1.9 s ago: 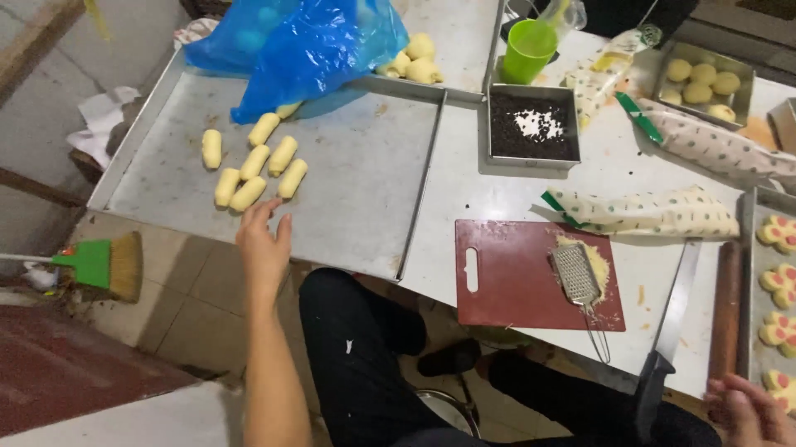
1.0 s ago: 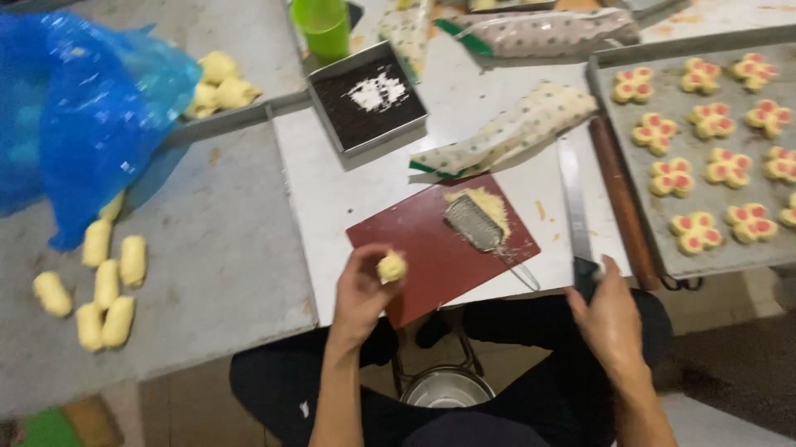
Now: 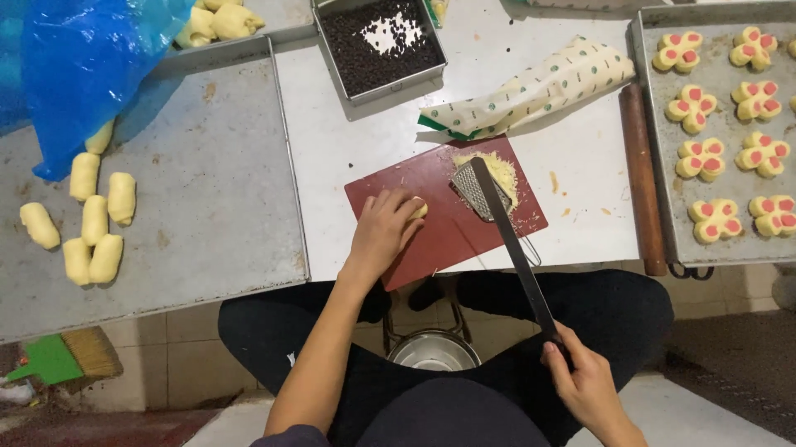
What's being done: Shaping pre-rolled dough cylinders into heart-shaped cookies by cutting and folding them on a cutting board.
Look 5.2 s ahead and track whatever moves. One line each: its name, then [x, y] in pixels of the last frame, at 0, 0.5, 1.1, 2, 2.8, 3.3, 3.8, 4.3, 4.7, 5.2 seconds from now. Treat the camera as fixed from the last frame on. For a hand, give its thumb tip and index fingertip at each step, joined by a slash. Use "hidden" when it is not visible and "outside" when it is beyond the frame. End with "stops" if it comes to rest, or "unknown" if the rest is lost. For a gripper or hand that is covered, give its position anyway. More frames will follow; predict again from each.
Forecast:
long knife with black handle: [522, 267] [479, 277] [474, 277] [475, 283] [457, 279] [460, 297] [457, 293] [464, 301] [617, 270] [581, 222]
left hand: [422, 218]/[422, 204] [413, 215]/[404, 204] [413, 212]/[406, 204] [407, 225]/[397, 207] [408, 222]/[400, 214] [396, 231]/[390, 220] [397, 230]/[392, 220] [397, 227]/[393, 218] [406, 235]/[390, 215] [395, 227]/[380, 206]
right hand: [548, 346]/[542, 318] [524, 371]/[521, 321] [523, 373]/[518, 322] [523, 390]/[518, 334] [507, 375]/[498, 322] [512, 399]/[503, 344] [509, 394]/[499, 341] [524, 403]/[506, 343] [609, 331]/[669, 285] [549, 241]/[577, 209]

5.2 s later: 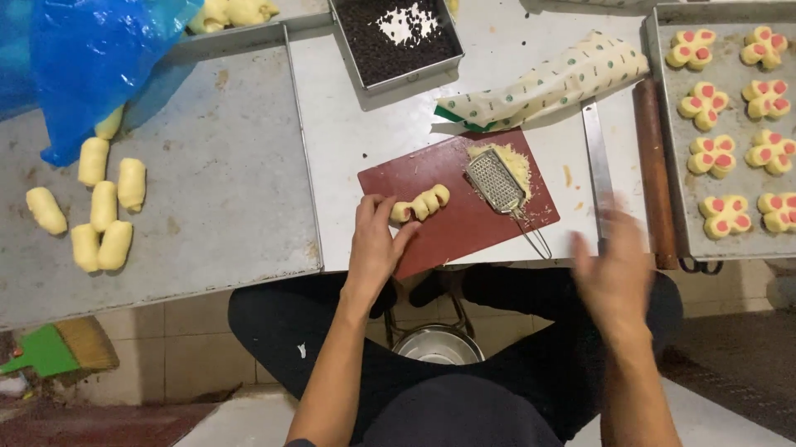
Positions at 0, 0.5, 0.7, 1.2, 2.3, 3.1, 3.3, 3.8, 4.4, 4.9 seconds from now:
yellow dough roll with pink filling: [420, 205] [422, 208] [441, 219] [445, 235] [436, 216] [433, 226] [433, 222] [433, 221] [435, 225] [435, 227]
left hand: [414, 221]/[398, 200] [406, 206]/[403, 184] [422, 212]/[418, 189] [433, 219]/[434, 195] [446, 253]/[449, 239] [430, 235]/[423, 227] [428, 234]/[423, 223] [417, 223]/[419, 205] [439, 220]/[432, 198] [441, 223]/[433, 213]
right hand: [568, 236]/[597, 205] [437, 227]/[432, 198] [448, 238]/[450, 209] [465, 248]/[454, 229] [450, 229]/[432, 213] [423, 219]/[427, 204] [430, 211]/[438, 203] [443, 207]/[438, 192] [448, 230]/[448, 218] [441, 236]/[447, 209]

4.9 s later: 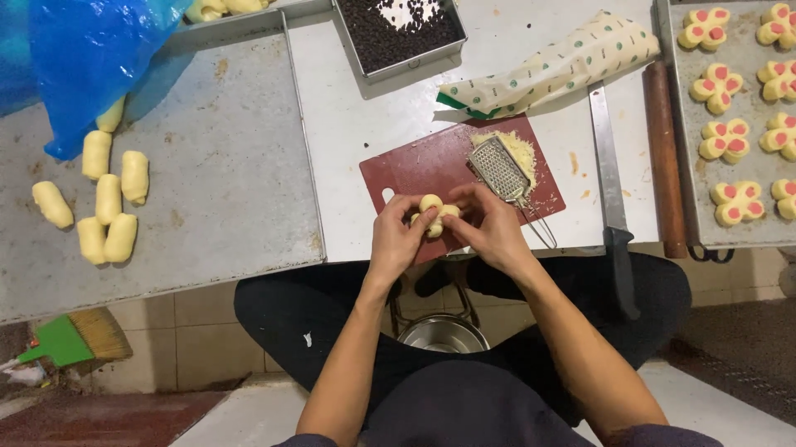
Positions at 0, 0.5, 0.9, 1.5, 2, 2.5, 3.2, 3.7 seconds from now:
yellow dough roll with pink filling: [434, 215] [432, 210] [433, 208] [442, 213] [452, 219] [460, 221] [487, 222] [517, 224]
left hand: [440, 210]/[432, 201] [432, 201]/[427, 196] [437, 209]/[422, 192] [446, 214]/[428, 191] [447, 212]/[440, 202] [453, 209]/[451, 208] [484, 211]/[479, 202] [511, 239]/[508, 200]
right hand: [440, 224]/[446, 197] [437, 233]/[453, 218] [438, 231]/[453, 206] [449, 230]/[460, 196] [461, 216]/[457, 209] [460, 221]/[464, 211] [478, 222]/[486, 203] [510, 222]/[504, 213]

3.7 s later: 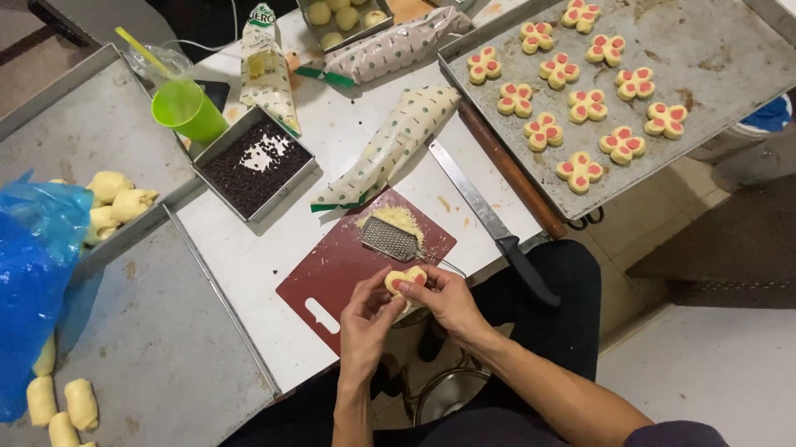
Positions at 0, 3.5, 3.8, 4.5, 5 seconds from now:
yellow dough roll with pink filling: [407, 282] [737, 50] [730, 51] [774, 84] outside
right hand: [398, 284]/[396, 276] [726, 93]/[725, 96] [716, 86]/[713, 88] unknown

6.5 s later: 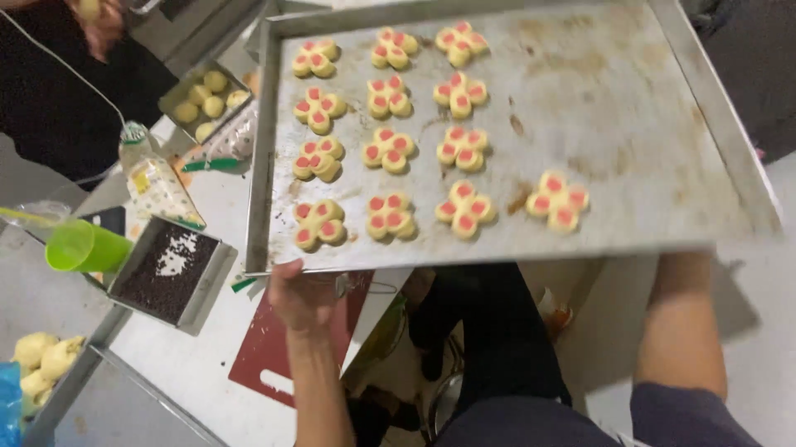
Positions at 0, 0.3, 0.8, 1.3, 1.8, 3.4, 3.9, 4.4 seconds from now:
metal baking tray of flower-shaped pastries: [504, 137] [524, 157] [590, 71] [542, 22] [510, 45] [406, 160] stops
wooden rolling pin: [397, 177] [397, 177] [397, 177] [385, 184] [382, 188] [382, 195] stops
black scissors: [458, 185] [458, 185] [458, 185] [458, 185] [425, 187] stops
left hand: [305, 259]/[304, 210] [288, 172]/[315, 144] [441, 174]/[437, 159] [456, 207]/[438, 189] [448, 211]/[428, 190] unknown
right hand: [736, 165]/[728, 140] [736, 204]/[741, 204] [624, 172]/[631, 149] [492, 129]/[507, 142] [592, 137]/[609, 130] [439, 58]/[436, 55] unknown

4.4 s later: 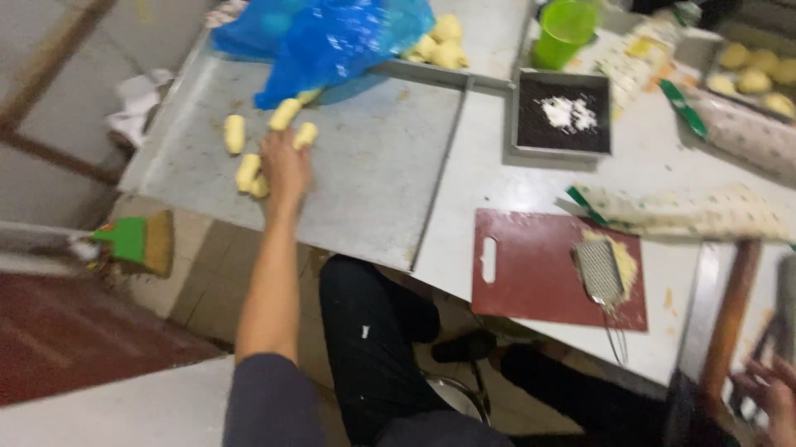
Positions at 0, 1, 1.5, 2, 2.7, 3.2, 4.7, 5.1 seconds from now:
yellow dough roll: [305, 135] [537, 263] [542, 258] [542, 263] [538, 261] stops
long knife with black handle: [690, 354] [690, 354] [703, 383] [763, 371] [557, 348] [549, 342] [540, 348] [538, 345]
left hand: [302, 145]/[291, 128] [534, 276]/[543, 252] [539, 271]/[551, 262] [545, 289]/[568, 253] [543, 275]/[544, 246] [539, 267]/[537, 254] [529, 267]/[528, 253] [528, 266]/[526, 254]
right hand: [774, 388]/[768, 367] [658, 400]/[727, 410] [664, 435]/[722, 425] [681, 446]/[671, 422] outside/[579, 398] outside/[567, 401] outside/[555, 404] outside/[552, 404]

